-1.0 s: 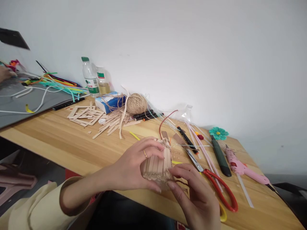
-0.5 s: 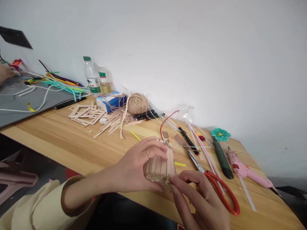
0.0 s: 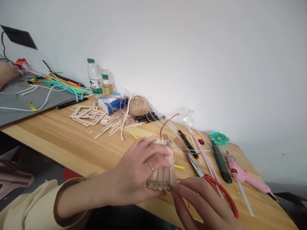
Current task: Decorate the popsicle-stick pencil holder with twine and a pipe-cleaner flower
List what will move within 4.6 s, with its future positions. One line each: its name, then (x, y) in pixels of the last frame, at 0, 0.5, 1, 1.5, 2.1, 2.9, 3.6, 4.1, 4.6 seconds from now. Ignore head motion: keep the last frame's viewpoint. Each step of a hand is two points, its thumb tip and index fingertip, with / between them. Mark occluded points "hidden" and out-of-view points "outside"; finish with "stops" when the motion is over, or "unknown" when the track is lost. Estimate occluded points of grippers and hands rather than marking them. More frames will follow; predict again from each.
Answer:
popsicle-stick pencil holder: (161, 167) (163, 168) (164, 169) (164, 163) (167, 160) (166, 156) (165, 148) (170, 161) (182, 178)
left hand: (167, 186)/(169, 166) (167, 184)/(171, 169) (167, 183)/(174, 172) (166, 176)/(172, 165) (167, 174)/(175, 168) (167, 165)/(174, 154) (169, 155)/(166, 140) (176, 204)/(169, 165) (184, 162)/(193, 159)
right hand: (177, 191)/(171, 191) (177, 191)/(175, 194) (180, 193)/(173, 196) (179, 185)/(179, 191) (183, 186)/(179, 187) (185, 180)/(180, 183) (185, 183)/(191, 167) (161, 177)/(188, 158) (186, 196)/(192, 157)

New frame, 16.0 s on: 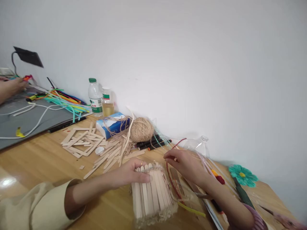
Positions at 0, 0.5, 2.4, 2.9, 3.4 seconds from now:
popsicle-stick pencil holder: (153, 195) (134, 191) (156, 176) (159, 192) (159, 195)
wooden popsicle stick: hidden hidden (172, 212) (188, 186) (181, 183)
left hand: (153, 181)/(150, 183) (130, 205)/(145, 205) (147, 154)/(145, 155) (168, 188)/(173, 174) (169, 184)/(171, 176)
right hand: (169, 158)/(164, 162) (110, 155)/(105, 155) (178, 211)/(170, 215) (190, 185)/(190, 194) (183, 182)/(184, 192)

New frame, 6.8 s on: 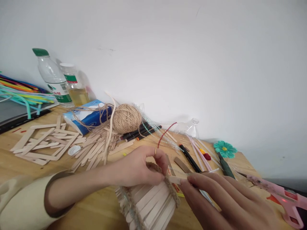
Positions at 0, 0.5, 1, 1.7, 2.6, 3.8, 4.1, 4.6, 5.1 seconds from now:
popsicle-stick pencil holder: (148, 201) (148, 202) (148, 202) (149, 200) (148, 202) (161, 198) (165, 205) (164, 194) (171, 178)
wooden popsicle stick: (177, 181) (179, 184) (176, 182) (174, 179) (172, 182) (198, 181) (196, 176) (203, 171) (205, 155)
left hand: (162, 180)/(164, 174) (162, 179)/(165, 175) (162, 179)/(165, 174) (161, 179)/(164, 176) (163, 180)/(163, 176) (164, 194)/(172, 157) (176, 177)/(175, 178) (152, 126)/(151, 141) (171, 175)/(166, 142)

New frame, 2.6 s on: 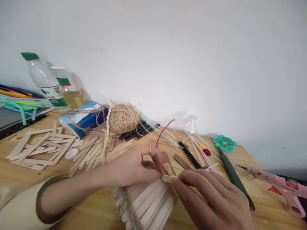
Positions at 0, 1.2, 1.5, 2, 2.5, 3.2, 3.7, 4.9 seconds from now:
popsicle-stick pencil holder: (145, 201) (159, 196) (162, 203) (162, 192) (168, 176) (175, 172) (171, 167) (167, 186)
wooden popsicle stick: (169, 179) (196, 177) (193, 172) (200, 167) (202, 150) (196, 162) (214, 182) (204, 179)
left hand: (161, 178)/(160, 173) (161, 192)/(169, 154) (172, 174)/(171, 175) (146, 124)/(147, 139) (168, 173)/(163, 140) (172, 179)/(163, 140) (167, 173)/(159, 138) (161, 156)/(157, 144)
right hand: (190, 186)/(176, 186) (180, 183)/(183, 191) (182, 180)/(186, 189) (186, 175)/(188, 182) (191, 157)/(186, 156) (185, 165)/(186, 167) (211, 179)/(195, 148) (183, 175)/(187, 180)

